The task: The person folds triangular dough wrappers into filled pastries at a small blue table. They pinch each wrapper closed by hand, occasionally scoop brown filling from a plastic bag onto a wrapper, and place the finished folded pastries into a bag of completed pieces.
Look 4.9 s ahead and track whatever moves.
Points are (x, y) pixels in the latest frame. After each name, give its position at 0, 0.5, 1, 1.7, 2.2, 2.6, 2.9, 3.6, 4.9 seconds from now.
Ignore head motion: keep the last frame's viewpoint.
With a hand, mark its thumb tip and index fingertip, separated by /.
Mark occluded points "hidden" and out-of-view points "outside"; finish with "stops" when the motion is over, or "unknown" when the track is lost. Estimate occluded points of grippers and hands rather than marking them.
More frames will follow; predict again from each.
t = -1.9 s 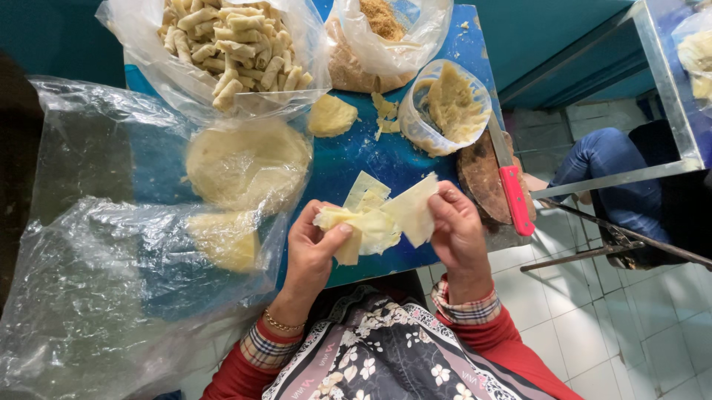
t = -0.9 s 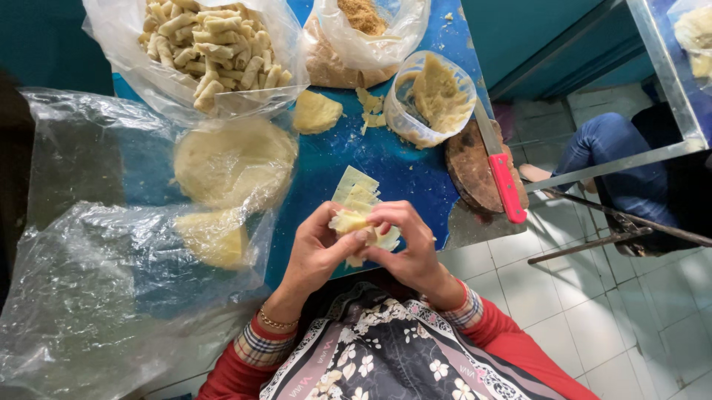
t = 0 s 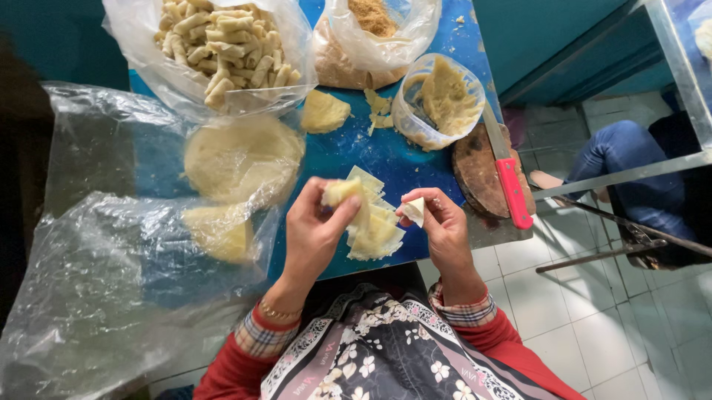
stack of yellow dough wrappers: (344, 197) (326, 121) stops
thin triangular dough wrapper: (413, 210) (418, 209) (387, 212) (377, 247) (378, 260) (387, 261) (376, 247) (373, 254) (366, 267)
left hand: (355, 203)/(346, 195) (330, 147)/(304, 117) (376, 229)/(379, 216) (371, 238)/(371, 234) (368, 242)/(369, 228) (383, 256)/(382, 249) (382, 252)/(371, 246) (372, 255)/(367, 256) (365, 258)/(361, 248)
right hand: (414, 202)/(405, 198) (420, 205)/(412, 198) (398, 219)/(380, 219) (383, 234)/(380, 217) (391, 247)/(396, 244) (395, 242)/(399, 239) (404, 238)/(412, 227) (384, 252)/(381, 252) (379, 252)/(376, 243)

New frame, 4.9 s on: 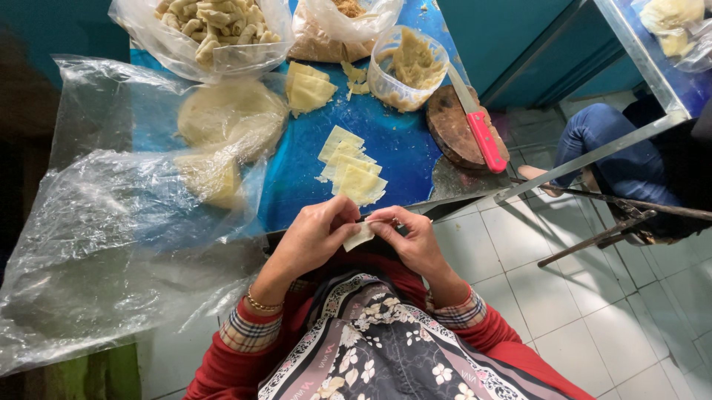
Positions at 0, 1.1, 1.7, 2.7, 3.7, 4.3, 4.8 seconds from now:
thin triangular dough wrapper: (358, 236) (363, 197) (365, 204) (354, 197) (366, 198) stops
left hand: (357, 226)/(352, 218) (355, 206)/(348, 203) (344, 217)/(347, 205) (334, 206)/(336, 197) (350, 221)/(338, 221) (351, 228)/(343, 227) (353, 226)/(352, 213)
right hand: (371, 225)/(368, 217) (373, 201)/(379, 188) (420, 104)/(419, 92) (374, 189)/(378, 185) (409, 155)/(421, 127) (420, 121)/(417, 111) (402, 137)/(391, 130)

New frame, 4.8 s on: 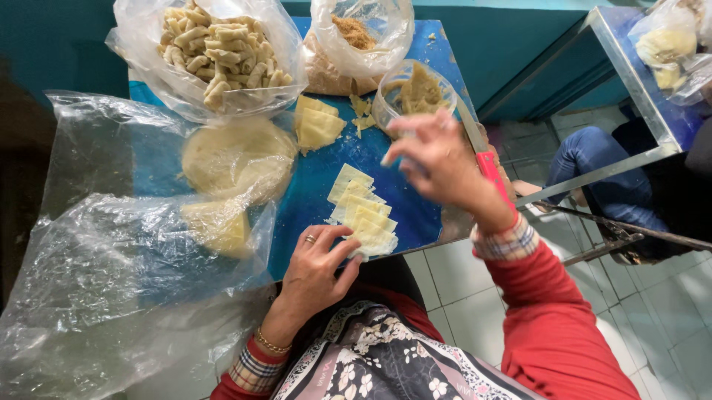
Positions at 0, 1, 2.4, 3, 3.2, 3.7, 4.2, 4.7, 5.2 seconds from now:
small plastic spoon: hidden hidden hidden hidden hidden (376, 39) (381, 169) (380, 229) (380, 228)
left hand: (357, 258)/(356, 245) (352, 251)/(355, 235) (356, 239)/(354, 235) (359, 255)/(358, 250) (356, 254)/(356, 247) (343, 237)/(343, 230) (334, 225)/(335, 212) (361, 257)/(367, 236) (360, 261)/(363, 249)
right hand: (407, 165)/(396, 160) (379, 193)/(346, 185) (383, 85)/(363, 69) (359, 62)/(368, 57) (364, 58)/(368, 55) (392, 38)/(392, 40) (391, 165)/(392, 163) (388, 226)/(385, 219) (392, 223)/(388, 216)

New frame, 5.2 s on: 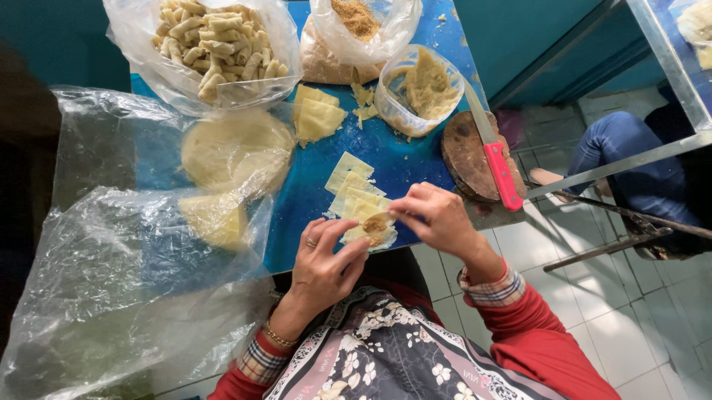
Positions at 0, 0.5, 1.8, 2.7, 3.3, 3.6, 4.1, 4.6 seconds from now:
thin triangular dough wrapper: (376, 231) (376, 231) (369, 233) (366, 221) (363, 218) (364, 215) (361, 211) (360, 218)
small plastic spoon: (380, 221) (394, 20) (376, 31) stops
left hand: (362, 253)/(365, 242) (350, 261)/(348, 253) (365, 245)/(359, 242) (362, 233)/(361, 231) (362, 224)/(358, 224) (364, 230)/(359, 226) (357, 214)/(352, 214) (357, 210)/(353, 211)
right hand: (396, 215)/(393, 208) (424, 20)/(427, 16) (382, 238)/(388, 230) (371, 230)/(370, 221) (370, 226)/(371, 218) (370, 221)/(371, 215) (371, 219)/(369, 212) (368, 218)/(369, 210)

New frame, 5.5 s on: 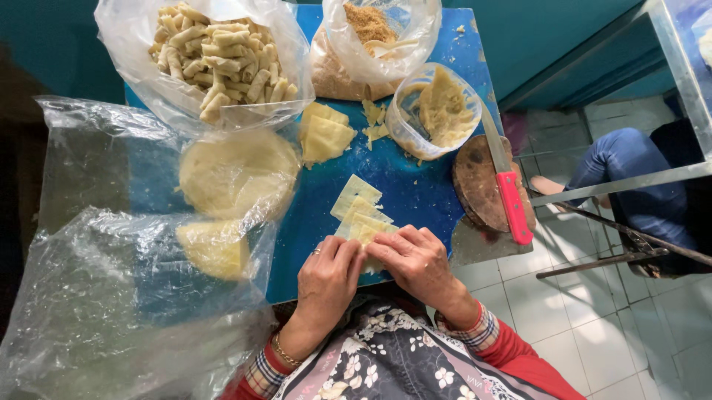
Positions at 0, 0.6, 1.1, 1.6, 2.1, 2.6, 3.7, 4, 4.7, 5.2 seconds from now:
small plastic spoon: (386, 48) (386, 48) (386, 48) (386, 48) (396, 34) (403, 24) (385, 239) (389, 232) (384, 130) (381, 48)
left hand: (361, 252)/(356, 250) (360, 247)/(355, 246) (357, 250)/(355, 243) (364, 254)/(359, 249) (358, 247)/(357, 247) (359, 248)/(358, 250) (368, 265)/(373, 247) (365, 267)/(367, 252) (358, 270)/(351, 265) (352, 261)/(347, 259)
right hand: (380, 255)/(370, 244) (370, 252)/(368, 235) (365, 258)/(363, 237) (272, 59)/(258, 3) (392, 46)/(392, 45) (414, 21)/(419, 21) (401, 236)/(396, 229) (407, 226)/(406, 218) (389, 28)/(395, 18) (395, 241)/(401, 235)

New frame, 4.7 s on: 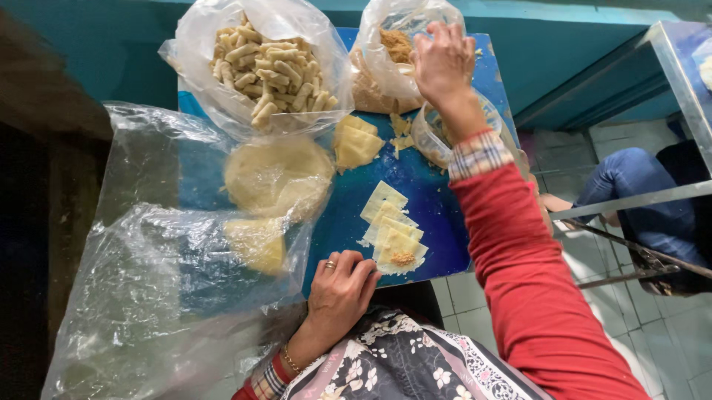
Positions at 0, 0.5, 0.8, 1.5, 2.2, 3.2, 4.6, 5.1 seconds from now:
thin triangular dough wrapper: (400, 252) (400, 252) (400, 249) (397, 244) (392, 240) (391, 240) (388, 225) (390, 217)
small plastic spoon: (409, 141) (408, 67) stops
left hand: (378, 274)/(372, 268) (373, 266)/(368, 263) (376, 265)/(374, 261) (383, 269)/(385, 264) (381, 248)/(376, 240) (383, 249)/(381, 249) (375, 236)/(381, 229) (377, 239)/(379, 236)
right hand: (410, 50)/(417, 40) (413, 248)/(419, 242) (412, 253)/(418, 240) (401, 275)/(400, 251) (396, 250)/(391, 246) (390, 248)/(393, 240) (399, 232)/(390, 221) (396, 220)/(395, 210)

